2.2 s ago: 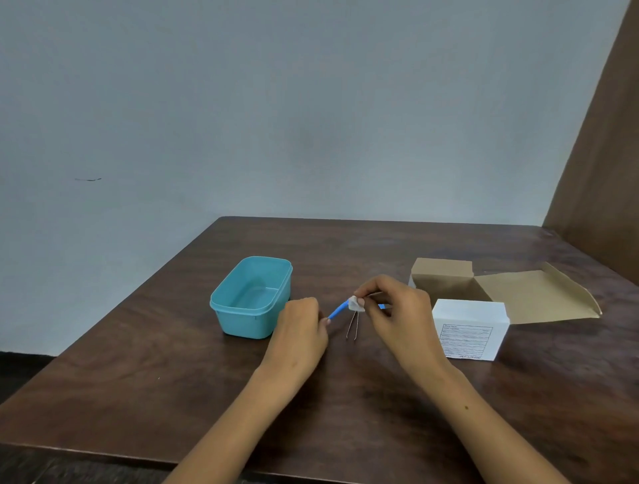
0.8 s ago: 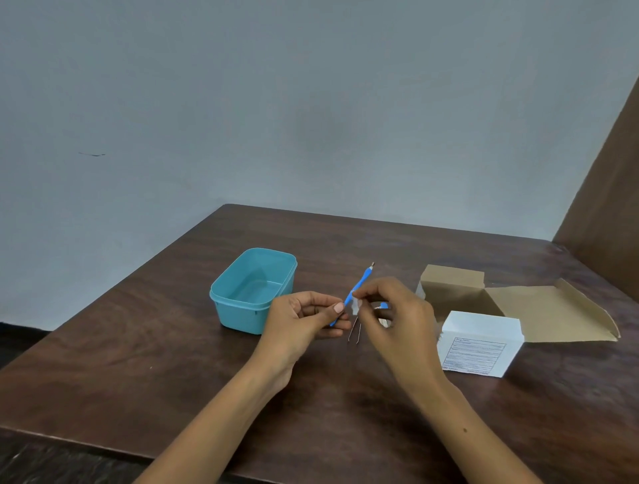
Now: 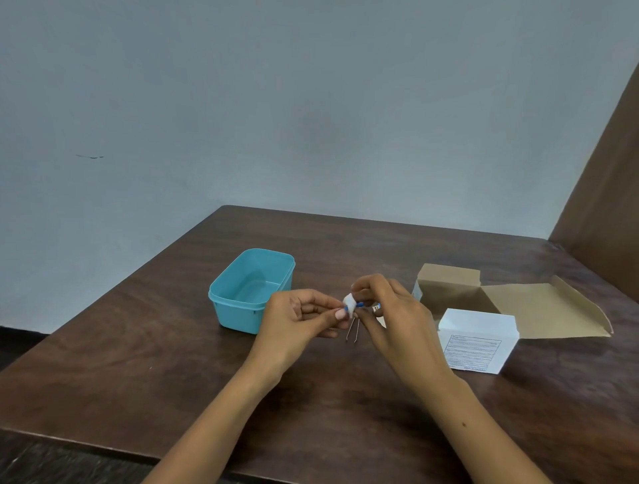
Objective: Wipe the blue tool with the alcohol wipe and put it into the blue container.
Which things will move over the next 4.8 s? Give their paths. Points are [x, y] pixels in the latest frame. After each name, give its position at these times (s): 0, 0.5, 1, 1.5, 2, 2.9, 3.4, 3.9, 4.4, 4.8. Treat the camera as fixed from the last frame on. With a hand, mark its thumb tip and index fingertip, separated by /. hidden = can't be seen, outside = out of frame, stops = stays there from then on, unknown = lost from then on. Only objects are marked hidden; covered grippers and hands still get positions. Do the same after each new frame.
blue plastic cuticle tool: [358, 305] [357, 305] [356, 305] [355, 304] [340, 300] [336, 299] [350, 300] [350, 304] [339, 304] [346, 315]
white alcohol wipe: [349, 304] [336, 300] [338, 307] [346, 305] [344, 304] [341, 301] [369, 304] [358, 302] [343, 313] [344, 314]
left hand: [344, 312]/[345, 305] [334, 305]/[335, 297] [335, 304]/[335, 299] [332, 297]/[332, 290] [330, 295]/[329, 289] [328, 292]/[326, 287] [321, 287]/[321, 279] [323, 287]/[322, 279] [330, 292]/[331, 285] [330, 292]/[330, 283]
right hand: [356, 310]/[352, 290] [336, 312]/[335, 297] [345, 313]/[339, 308] [353, 309]/[355, 303] [350, 307]/[348, 301] [347, 305]/[343, 301] [354, 309]/[355, 302] [347, 313]/[360, 306] [338, 315]/[346, 308] [339, 326]/[348, 313]

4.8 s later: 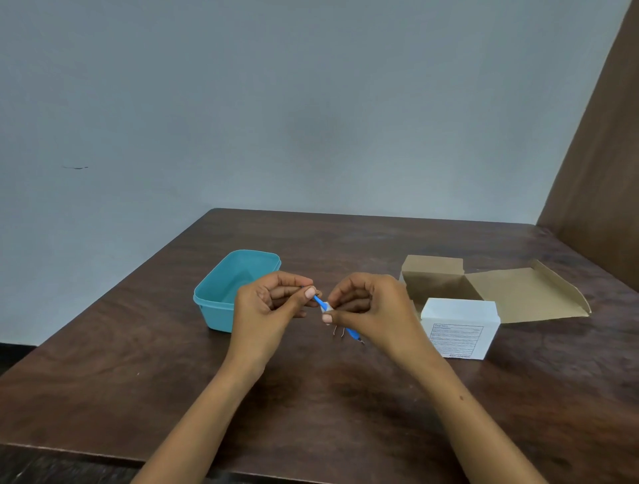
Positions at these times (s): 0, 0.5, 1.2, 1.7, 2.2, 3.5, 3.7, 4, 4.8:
blue plastic cuticle tool: [329, 310] [341, 282] [347, 280] [346, 281] [347, 284] [350, 282] [347, 281] [349, 283] [348, 275]
white alcohol wipe: [327, 309] [338, 282] [343, 280] [345, 276] [349, 274] [369, 262] [355, 272] [375, 260] [343, 276]
left hand: [313, 288]/[312, 280] [346, 322]/[343, 312] [333, 313]/[341, 313] [324, 311]/[337, 321] [322, 313]/[333, 321] [329, 307]/[336, 308] [327, 305]/[338, 303] [328, 306]/[338, 304] [333, 307]/[341, 303]
right hand: [324, 321]/[331, 308] [334, 284]/[353, 279] [342, 284]/[370, 271] [348, 281]/[363, 267] [353, 280]/[367, 266] [366, 259]/[400, 253] [352, 269]/[385, 257] [370, 256]/[409, 250] [339, 275]/[376, 262]

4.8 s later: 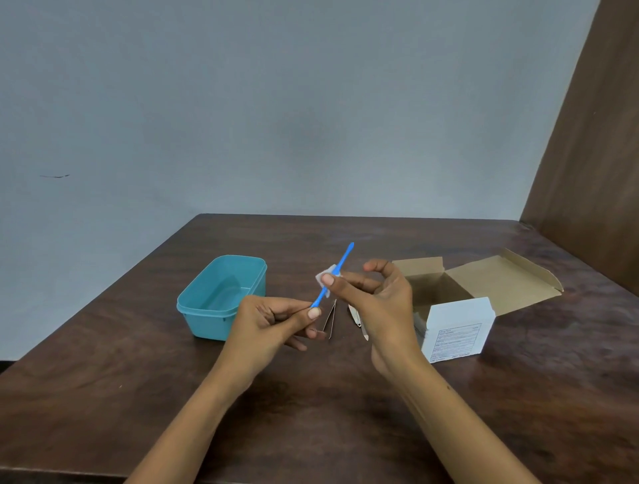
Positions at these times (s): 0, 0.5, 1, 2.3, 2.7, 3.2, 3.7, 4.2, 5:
blue plastic cuticle tool: [332, 277] [329, 275] [310, 309] [305, 312] [299, 304] [309, 303] [302, 305] stops
white alcohol wipe: [326, 278] [319, 286] [306, 328] [310, 335] [310, 336] [312, 318] [313, 334] [317, 342] [319, 339]
left hand: [317, 311]/[325, 306] [316, 309]/[322, 305] [314, 304]/[318, 294] [301, 294]/[310, 291] [293, 289]/[304, 282] [309, 295]/[316, 285] [303, 297]/[307, 285] [301, 293]/[306, 282] [296, 293]/[299, 282]
right hand: [322, 278]/[359, 264] [315, 288]/[346, 272] [300, 333]/[330, 298] [303, 333]/[323, 302] [302, 334]/[320, 298] [305, 315]/[330, 278] [307, 337]/[326, 292] [306, 343]/[328, 305] [308, 339]/[334, 319]

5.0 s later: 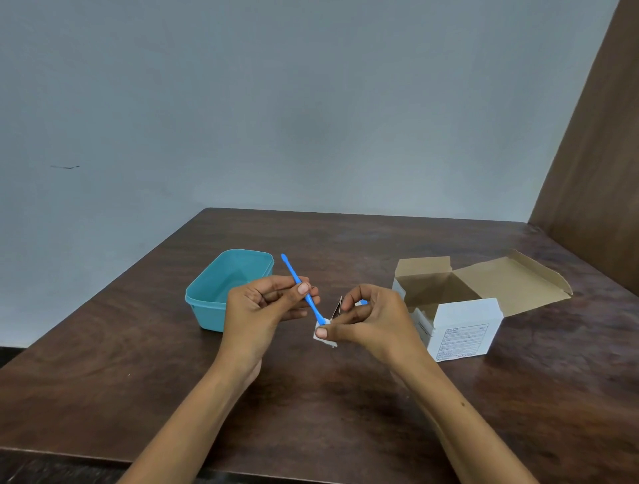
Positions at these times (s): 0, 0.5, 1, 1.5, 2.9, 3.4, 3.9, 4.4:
blue plastic cuticle tool: [307, 296] [293, 284] [312, 307] [316, 321] [309, 304] [247, 260] [245, 283] hidden
white alcohol wipe: [326, 334] [332, 328] [335, 288] [335, 291] [346, 275] [323, 297] [320, 301] [328, 296]
left hand: [304, 287]/[307, 277] [292, 279]/[296, 270] [317, 299]/[315, 290] [323, 308]/[325, 302] [313, 299]/[316, 292] [257, 254]/[249, 251] [255, 277]/[248, 274] [258, 249]/[257, 254]
right hand: [315, 334]/[341, 315] [323, 330]/[357, 313] [340, 287]/[341, 274] [337, 288]/[333, 281] [349, 276]/[354, 266] [326, 293]/[330, 293] [326, 299]/[326, 300] [337, 296]/[336, 295]

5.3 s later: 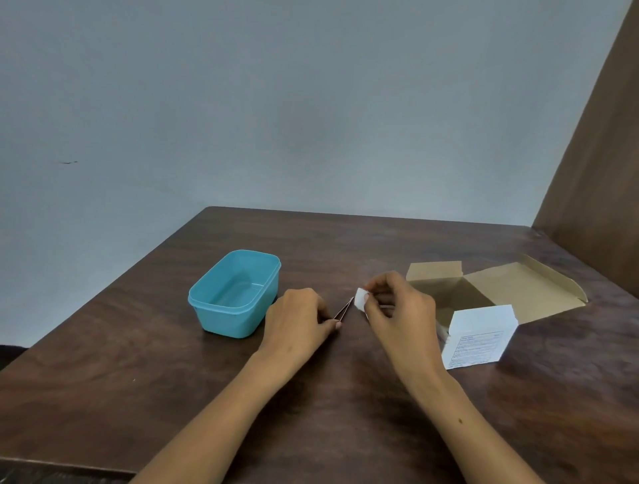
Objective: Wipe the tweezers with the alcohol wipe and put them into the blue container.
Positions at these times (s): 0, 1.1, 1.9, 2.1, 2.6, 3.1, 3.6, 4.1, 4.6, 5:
white alcohol wipe: [361, 299] [379, 270] [367, 274] [335, 295] [352, 282] [381, 266] [381, 267] [337, 288] [334, 293] [349, 290]
metal tweezers: [344, 309] [353, 292] [352, 293] [347, 284] [352, 287] [359, 287] [360, 285] [351, 274] [347, 277] [352, 270]
left hand: [343, 314]/[332, 316] [340, 297]/[345, 304] [340, 296]/[344, 302] [331, 295]/[337, 296] [334, 295]/[341, 298] [343, 295]/[346, 300] [340, 294]/[345, 295] [331, 290]/[339, 289] [331, 289]/[338, 289] [334, 281]/[337, 281]
right hand: [366, 292]/[365, 291] [385, 276]/[387, 269] [374, 285]/[365, 273] [345, 304]/[334, 294] [364, 291]/[352, 279] [389, 281]/[380, 260] [389, 278]/[385, 256] [347, 299]/[338, 285] [343, 305]/[334, 293] [355, 293]/[354, 280]

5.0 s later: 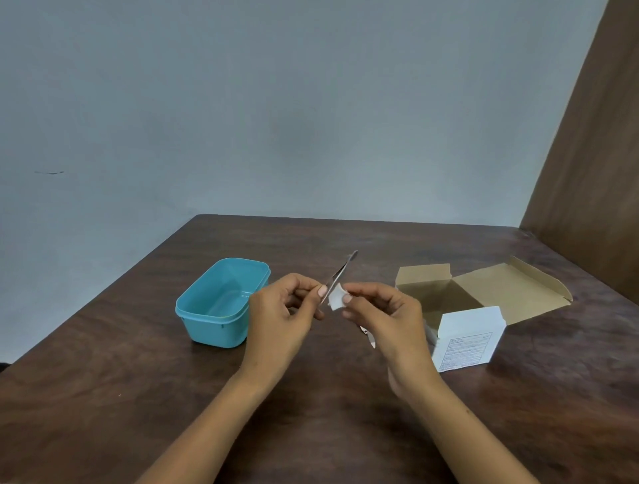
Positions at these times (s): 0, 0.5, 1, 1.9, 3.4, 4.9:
white alcohol wipe: [337, 296] [336, 291] [334, 307] [330, 322] [336, 326] [337, 320]
metal tweezers: [338, 276] [335, 276] [341, 289] [322, 294] [329, 293] [318, 291]
left hand: [323, 288]/[326, 288] [323, 296]/[332, 290] [332, 310]/[341, 307] [320, 286]/[320, 281] [323, 288]/[328, 292] [319, 290]/[317, 288]
right hand: [343, 299]/[343, 286] [344, 298]/[346, 283] [332, 304]/[358, 293] [329, 322]/[349, 308] [335, 327]/[361, 311] [339, 319]/[363, 317]

